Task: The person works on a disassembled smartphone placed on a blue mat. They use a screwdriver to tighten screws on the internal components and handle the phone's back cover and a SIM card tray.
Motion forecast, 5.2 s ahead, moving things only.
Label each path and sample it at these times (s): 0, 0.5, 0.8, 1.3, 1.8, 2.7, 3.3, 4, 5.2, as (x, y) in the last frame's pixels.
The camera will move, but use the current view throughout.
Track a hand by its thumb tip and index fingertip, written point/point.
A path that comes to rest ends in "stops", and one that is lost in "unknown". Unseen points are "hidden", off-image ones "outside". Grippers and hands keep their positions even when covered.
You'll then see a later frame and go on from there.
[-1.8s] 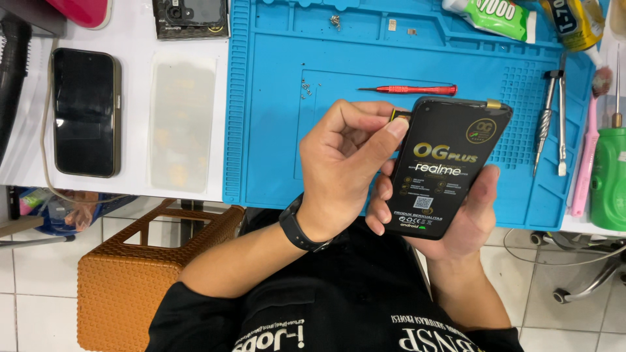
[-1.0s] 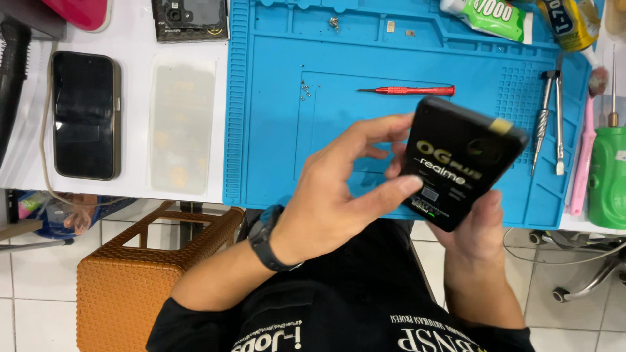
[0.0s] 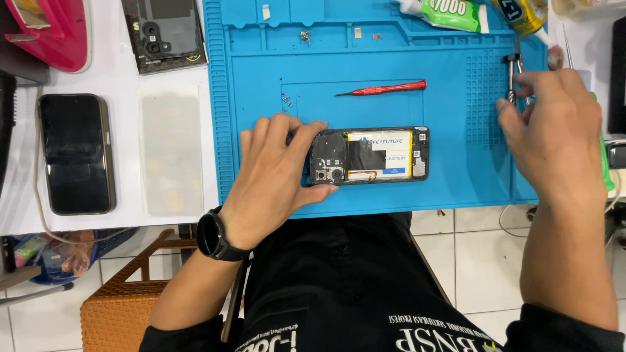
silver screwdriver with black cap: (512, 90) (502, 90) (495, 71) (459, 68) (435, 81) (459, 37) (434, 68) (417, 71) (337, 130)
left hand: (333, 193)/(321, 127) (266, 93)/(271, 91) (258, 86)/(267, 91) (271, 93)/(287, 105) (272, 84)/(289, 91) (342, 71)/(337, 48) (338, 71)/(342, 52) (343, 78)/(346, 59) (274, 80)/(273, 78)
right hand: (506, 104)/(521, 81) (502, 102)/(511, 87) (481, 78)/(495, 58) (445, 69)/(466, 55) (420, 77)/(455, 52) (441, 35)/outside (421, 64)/(491, 23) (404, 66)/(468, 10) (348, 133)/(340, 99)

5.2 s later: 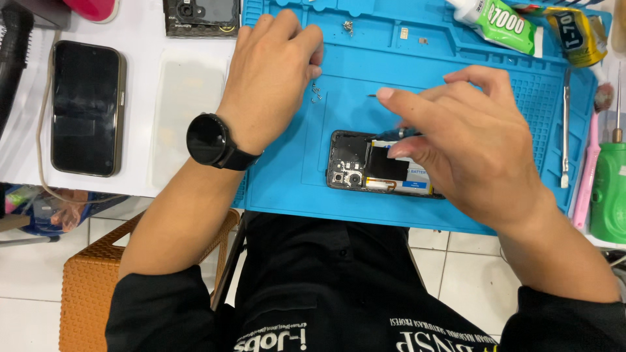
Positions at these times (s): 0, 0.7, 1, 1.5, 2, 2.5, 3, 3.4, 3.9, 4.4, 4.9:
silver screwdriver with black cap: (396, 134) (398, 133) (401, 131) (417, 132) (439, 104) (421, 112) (418, 108) (413, 113) (439, 88) (463, 54) (550, 87)
left hand: (308, 66)/(309, 63) (347, 36)/(340, 62) (356, 38)/(347, 69) (365, 45)/(361, 79) (403, 71)/(393, 102) (402, 68)/(384, 95) (399, 68)/(379, 94) (399, 69)/(380, 89) (402, 75)/(384, 91) (395, 56)/(388, 87) (401, 68)/(397, 102)
right hand: (387, 137)/(387, 99) (404, 141)/(377, 100) (409, 134)/(385, 86) (383, 139)/(405, 72) (408, 91)/(412, 91) (418, 81)/(409, 95) (421, 83)/(409, 91) (417, 82)/(410, 96) (411, 81)/(412, 90) (432, 66)/(418, 72) (623, 71)/(588, 15)

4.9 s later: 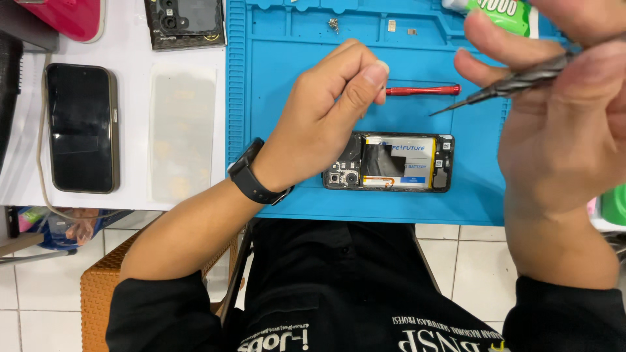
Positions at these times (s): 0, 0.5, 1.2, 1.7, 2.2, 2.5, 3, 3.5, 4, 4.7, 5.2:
silver screwdriver with black cap: (533, 76) (508, 97) (497, 102) (499, 89) (509, 99) (506, 100) (507, 100) (497, 106) (505, 104) (504, 106) (509, 104)
left hand: (376, 69)/(379, 102) (387, 82)/(385, 115) (381, 78)/(377, 107) (384, 80)/(379, 106) (383, 76)/(381, 111) (381, 76)/(380, 111) (382, 76)/(380, 111) (380, 76)/(377, 107) (387, 79)/(381, 108) (384, 77)/(385, 111) (385, 78)/(387, 110)
right hand: (606, 57)/outside (601, 86)/(498, 73) (534, 99)/(489, 71) (547, 81)/(547, 54) (577, 96)/(595, 56) (572, 102)/(600, 62) (573, 98)/(591, 62) (540, 114)/(509, 84) (553, 107)/(524, 76) (557, 111)/(541, 79) (567, 110)/(564, 82)

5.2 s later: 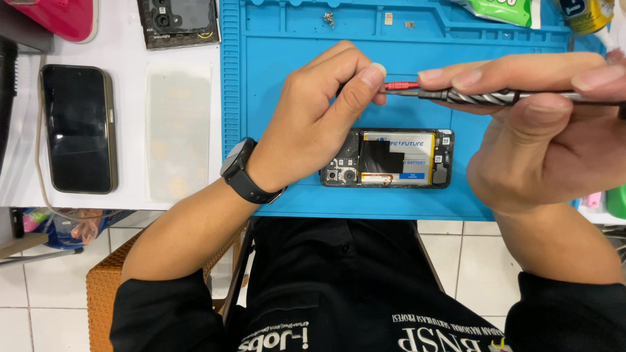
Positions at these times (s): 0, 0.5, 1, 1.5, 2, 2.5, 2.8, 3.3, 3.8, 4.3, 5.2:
silver screwdriver with black cap: (504, 97) (473, 92) (413, 128) (409, 131) (409, 131) (409, 132) (409, 137) (406, 142) (406, 135) (408, 136) (411, 148)
tiny screw: (382, 92) (374, 123) hidden hidden hidden hidden hidden hidden hidden hidden hidden
left hand: (376, 72)/(381, 105) (338, 98)/(357, 88) (325, 174)/(358, 149) (324, 177)/(356, 152) (323, 177)/(357, 155) (323, 177)/(357, 154) (324, 178)/(356, 155) (325, 175)/(355, 157) (325, 173)/(353, 155) (334, 170)/(354, 156) (351, 170)/(344, 167)
right hand: (564, 102)/(562, 72) (507, 71)/(529, 33) (428, 120)/(437, 97) (422, 121)/(430, 103) (424, 122)/(431, 104) (422, 123)/(431, 106) (425, 130)/(431, 114) (419, 138)/(427, 120) (420, 129)/(430, 112) (424, 130)/(433, 113) (439, 145)/(444, 125)

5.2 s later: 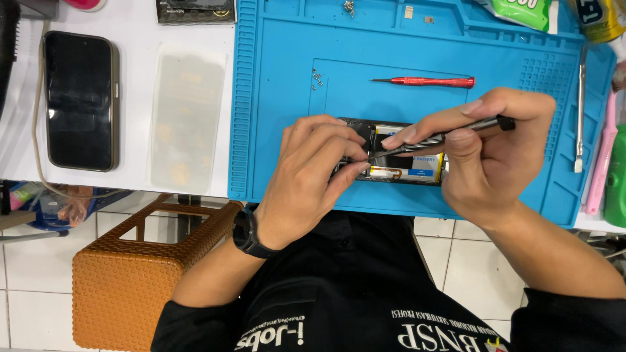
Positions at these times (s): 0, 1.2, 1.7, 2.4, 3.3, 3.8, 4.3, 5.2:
silver screwdriver with black cap: (438, 140) (437, 141) (439, 135) (429, 136) (428, 137) (428, 140) (430, 140) (425, 144)
left hand: (366, 161)/(360, 159) (366, 162)/(360, 160) (379, 180)/(375, 141) (380, 183)/(377, 144) (380, 183)/(378, 144) (381, 183)/(378, 144) (361, 172)/(364, 157) (362, 170)/(370, 151)
right hand: (469, 137)/(474, 119) (464, 141)/(474, 122) (465, 134)/(474, 117) (447, 138)/(458, 118) (444, 141)/(454, 121) (444, 143)/(454, 126) (449, 143)/(460, 123) (437, 147)/(439, 126)

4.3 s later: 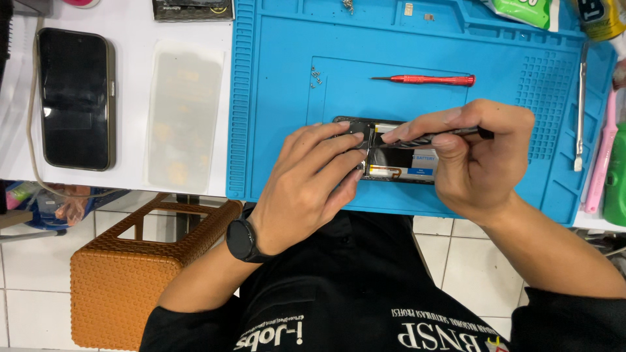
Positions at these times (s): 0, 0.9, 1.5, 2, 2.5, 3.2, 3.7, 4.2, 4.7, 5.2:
silver screwdriver with black cap: (430, 139) (426, 143) (413, 147) (418, 143) (417, 142) (413, 146) (421, 138) (419, 140) (401, 150) (402, 152)
left hand: (361, 171)/(363, 155) (361, 169)/(370, 149) (361, 170)/(369, 148) (359, 170)/(369, 147) (358, 169)/(370, 146) (358, 169)/(369, 150) (361, 170)/(371, 145) (359, 169)/(371, 146) (359, 170)/(369, 147) (311, 132)/(324, 108)
right hand: (449, 141)/(461, 121) (437, 145)/(439, 124) (413, 146)/(417, 106) (422, 138)/(434, 91) (427, 137)/(435, 92) (417, 146)/(415, 107) (433, 137)/(443, 97) (429, 137)/(434, 101) (419, 146)/(404, 112) (386, 159)/(397, 114)

